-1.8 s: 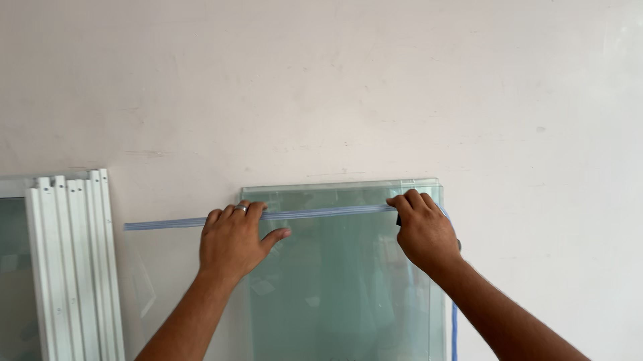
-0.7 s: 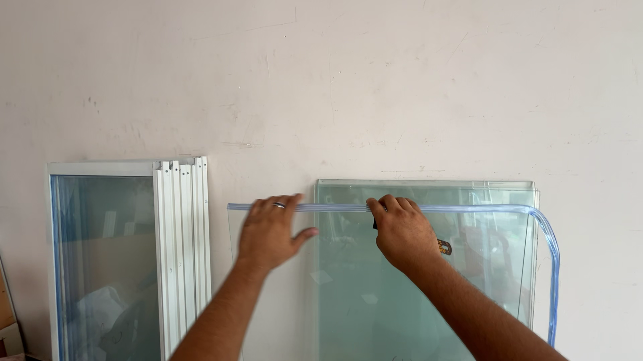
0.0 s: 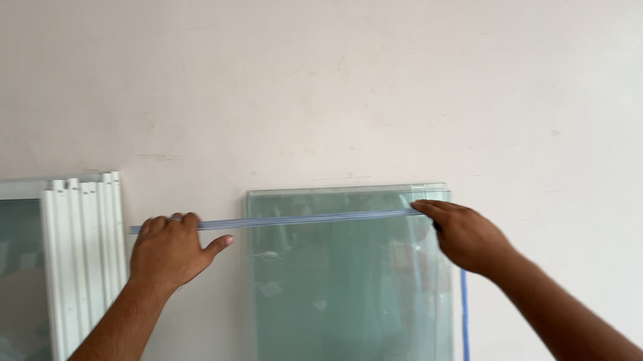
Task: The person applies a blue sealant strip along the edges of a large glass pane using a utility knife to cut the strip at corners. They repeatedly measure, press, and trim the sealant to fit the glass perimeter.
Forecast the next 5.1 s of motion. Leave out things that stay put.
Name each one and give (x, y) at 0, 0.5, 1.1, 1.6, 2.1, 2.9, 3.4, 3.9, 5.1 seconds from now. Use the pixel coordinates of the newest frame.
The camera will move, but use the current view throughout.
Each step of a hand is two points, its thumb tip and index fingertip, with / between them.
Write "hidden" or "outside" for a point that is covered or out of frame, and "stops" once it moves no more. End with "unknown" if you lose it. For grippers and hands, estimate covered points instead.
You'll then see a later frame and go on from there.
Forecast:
large clear glass pane: (291, 293) (263, 286) (263, 277) (259, 279) (259, 274) (268, 270) (264, 270) (259, 274) (248, 285)
blue sealant strip: (327, 218) (303, 215) (298, 212) (301, 214) (297, 215) (302, 216) (302, 216) (299, 219) (293, 215)
utility knife blade: (437, 226) (460, 265) (434, 229) (455, 250) (474, 270) (418, 220) (419, 207) (426, 220) (423, 203)
left hand: (229, 242)/(190, 233) (406, 209)/(401, 207) (400, 212)/(400, 208) (409, 213)/(402, 212) (410, 211)/(405, 210) (411, 214)/(404, 209) (411, 214)/(403, 213) (412, 216)/(406, 213) (415, 218)/(410, 214)
right hand: (439, 221)/(414, 200) (428, 215)/(413, 201) (439, 224)/(417, 199) (463, 337)/(463, 346) (478, 280)/(485, 295) (420, 242)/(423, 255) (424, 231)/(425, 245) (432, 233)/(435, 248) (444, 217)/(437, 231)

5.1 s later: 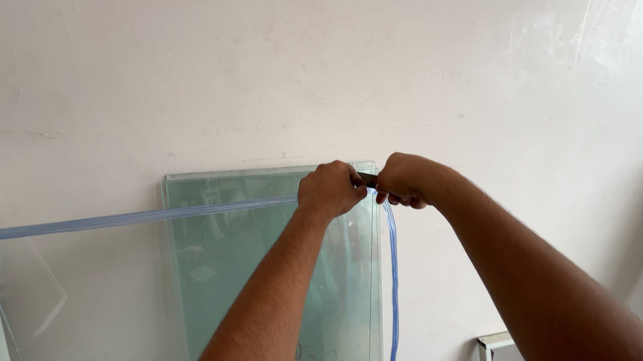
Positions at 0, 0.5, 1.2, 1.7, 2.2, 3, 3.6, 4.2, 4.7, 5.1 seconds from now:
utility knife blade: (368, 180) (373, 182) (368, 168) (376, 186) (367, 183) (374, 192) (369, 180) (374, 185) (365, 180) (364, 183)
right hand: (387, 192)/(382, 206) (390, 199)/(389, 213) (378, 185)/(378, 189) (389, 203)/(387, 198) (378, 199)/(377, 195) (386, 208)/(381, 204) (381, 193)/(377, 199) (386, 185)/(388, 199) (376, 188)/(386, 204) (374, 190)/(376, 207)

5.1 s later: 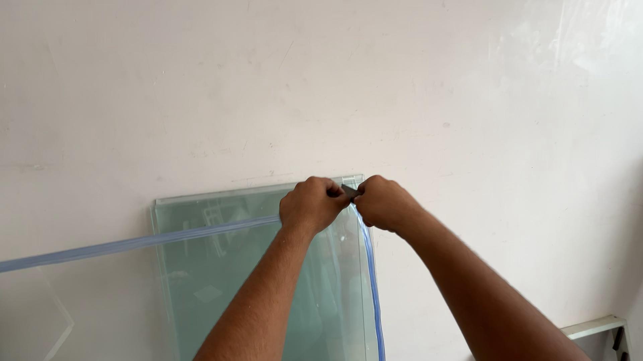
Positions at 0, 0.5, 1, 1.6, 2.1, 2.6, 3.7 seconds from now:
large clear glass pane: (183, 301) (187, 289) (189, 289) (192, 289) (188, 297) (182, 307) (178, 316)
utility knife blade: (351, 192) (383, 190) (371, 172) (370, 207) (359, 184) (357, 195) (371, 246)
left hand: (349, 197)/(339, 202) (339, 217)/(337, 197) (335, 226)/(333, 193) (341, 227)/(330, 202) (333, 225)/(322, 196) (326, 223)/(323, 196) (319, 220)/(321, 202)
right hand: (361, 199)/(364, 215) (377, 211)/(370, 213) (375, 191)/(379, 189) (360, 226)/(357, 224) (354, 200)/(347, 198) (353, 215)/(349, 213) (362, 258)/(348, 255)

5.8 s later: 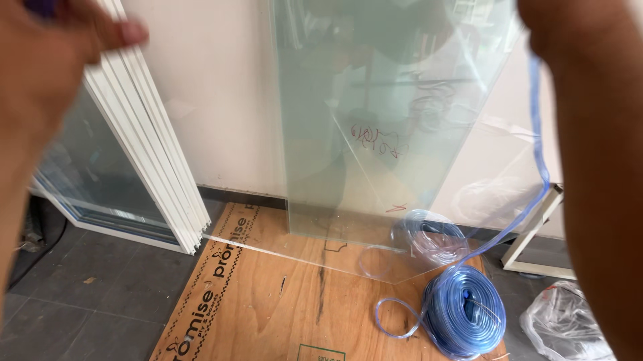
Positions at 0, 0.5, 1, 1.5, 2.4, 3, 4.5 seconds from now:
large clear glass pane: (311, 130) (225, 161) (260, 303) outside (258, 351) (263, 346) (210, 355)
blue sealant strip: (537, 130) outside (221, 249) (181, 321) (123, 357) (147, 327) (83, 333)
utility knife blade: hidden hidden (17, 311) outside (188, 332) (200, 289) (155, 307)
left hand: (145, 59)/(106, 60) (50, 193)/outside (62, 357)/outside outside outside/(34, 353) outside/(102, 327) outside/(12, 358)

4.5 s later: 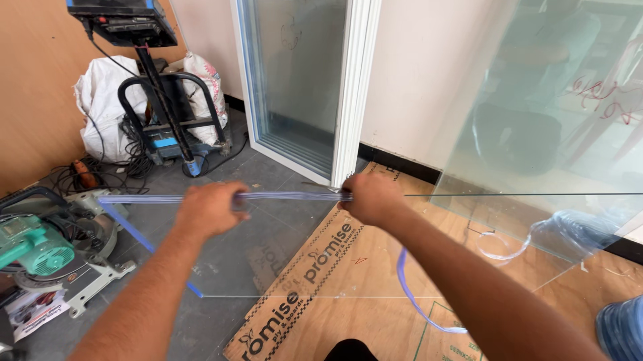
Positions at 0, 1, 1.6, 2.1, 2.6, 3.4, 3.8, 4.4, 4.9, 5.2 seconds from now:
large clear glass pane: (372, 248) (382, 262) (392, 269) (389, 268) (373, 266) (367, 263) (359, 261) (357, 262) (373, 264) (388, 259)
blue sealant strip: (291, 196) (326, 207) (358, 212) (371, 208) (383, 218) (405, 201) (428, 204) (431, 212) (413, 210) (396, 207)
utility knife blade: (345, 193) (411, 172) (469, 170) (450, 164) (539, 222) (516, 166) (523, 184) (574, 192) (540, 197) (567, 191)
left hand: (247, 221)/(243, 199) (300, 228)/(295, 197) (327, 238)/(319, 215) (358, 238)/(349, 209) (353, 235)/(343, 208) (383, 223)/(374, 200) (411, 224)/(400, 199) (406, 233)/(393, 217) (395, 221)/(397, 216) (372, 225)/(370, 208)
right hand: (343, 208)/(346, 201) (412, 188)/(422, 197) (466, 186)/(480, 202) (452, 180)/(461, 189) (551, 241)/(546, 251) (519, 180)/(519, 184) (511, 185)/(510, 186) (580, 204)/(574, 208) (566, 218)/(564, 211) (576, 209)/(580, 198)

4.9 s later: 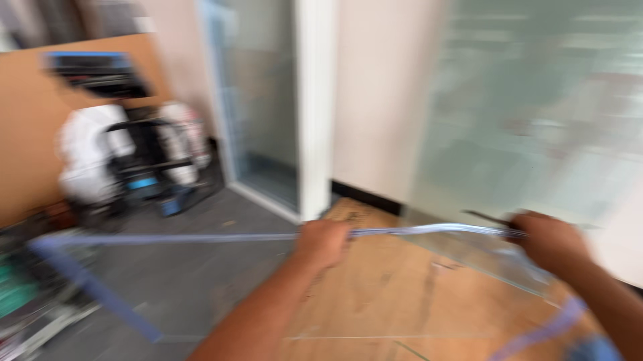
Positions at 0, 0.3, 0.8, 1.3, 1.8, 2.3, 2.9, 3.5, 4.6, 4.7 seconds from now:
large clear glass pane: (321, 286) (336, 281) (327, 266) (312, 251) (304, 245) (305, 253) (298, 257) (295, 260) (294, 258) (299, 256)
blue sealant strip: (367, 232) (353, 229) (325, 218) (318, 207) (317, 203) (348, 212) (364, 214) (387, 222) (415, 224) (415, 218)
utility knife blade: (489, 219) (520, 213) (510, 201) (489, 228) (471, 221) (454, 212) (449, 198) (509, 204) (579, 221) (555, 204)
left hand: (344, 243)/(346, 238) (321, 247)/(320, 230) (244, 239)/(241, 228) (230, 212)/(228, 202) (245, 207)/(246, 196) (323, 228)/(325, 205) (350, 238)/(350, 208) (374, 247)/(369, 222) (398, 247)/(378, 229) (399, 245)/(382, 226)
right hand: (513, 239)/(513, 232) (529, 231)/(532, 220) (525, 222)/(529, 213) (503, 244)/(513, 237) (482, 241)/(494, 236) (456, 239)/(466, 226) (448, 211)/(464, 226) (512, 219)/(518, 228) (576, 241)/(582, 250) (559, 225)/(571, 230)

